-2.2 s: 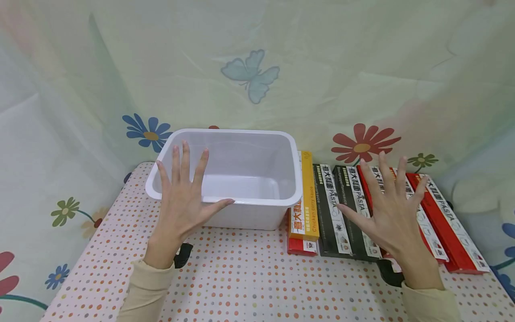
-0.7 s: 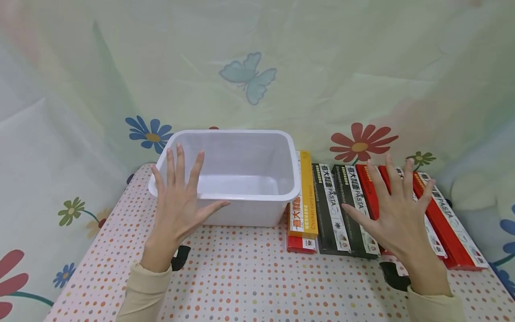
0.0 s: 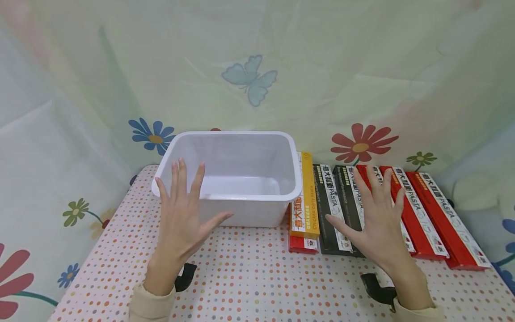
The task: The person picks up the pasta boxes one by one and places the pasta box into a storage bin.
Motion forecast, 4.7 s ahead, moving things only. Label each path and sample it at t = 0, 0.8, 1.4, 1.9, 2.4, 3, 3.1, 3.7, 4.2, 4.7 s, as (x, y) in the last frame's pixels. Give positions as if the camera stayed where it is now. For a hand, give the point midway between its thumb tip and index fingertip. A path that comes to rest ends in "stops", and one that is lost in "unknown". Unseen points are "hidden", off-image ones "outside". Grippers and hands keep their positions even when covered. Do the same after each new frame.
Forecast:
yellow pasta box: (307, 195) (307, 195) (307, 195) (305, 193) (305, 192) (305, 195) (308, 196) (344, 199) (333, 165) (262, 158)
left hand: (227, 189) (215, 196) (215, 189) stops
right hand: (351, 193) (319, 209) (311, 211) (313, 212) (313, 214) (322, 216) (326, 217) (373, 228) (370, 194) (306, 165)

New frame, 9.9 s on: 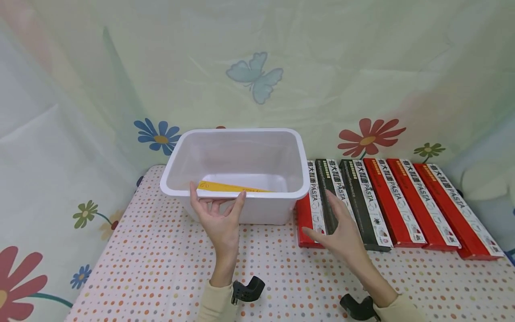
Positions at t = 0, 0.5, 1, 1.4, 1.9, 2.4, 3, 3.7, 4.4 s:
red pasta box: (310, 202) (310, 202) (309, 203) (310, 204) (310, 206) (324, 212) (362, 193) (289, 133) (254, 158)
right hand: (327, 208) (319, 221) (323, 225) (321, 226) (327, 227) (346, 228) (392, 215) (332, 150) (286, 159)

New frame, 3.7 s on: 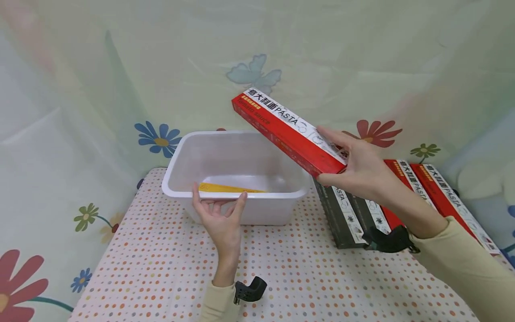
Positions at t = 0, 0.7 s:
red pasta box: (288, 133) (253, 158)
right hand: (329, 151) (285, 160)

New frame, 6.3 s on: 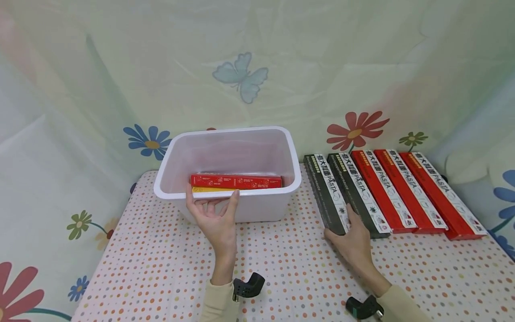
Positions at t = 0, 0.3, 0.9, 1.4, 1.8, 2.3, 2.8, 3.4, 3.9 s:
black pasta box: (326, 193) (325, 194) (339, 186) (309, 141) (251, 148) (233, 174) (234, 180) (236, 187) (236, 187)
right hand: (351, 218) (352, 217) (368, 208) (351, 162) (295, 155) (271, 171) (268, 176) (266, 176) (293, 158)

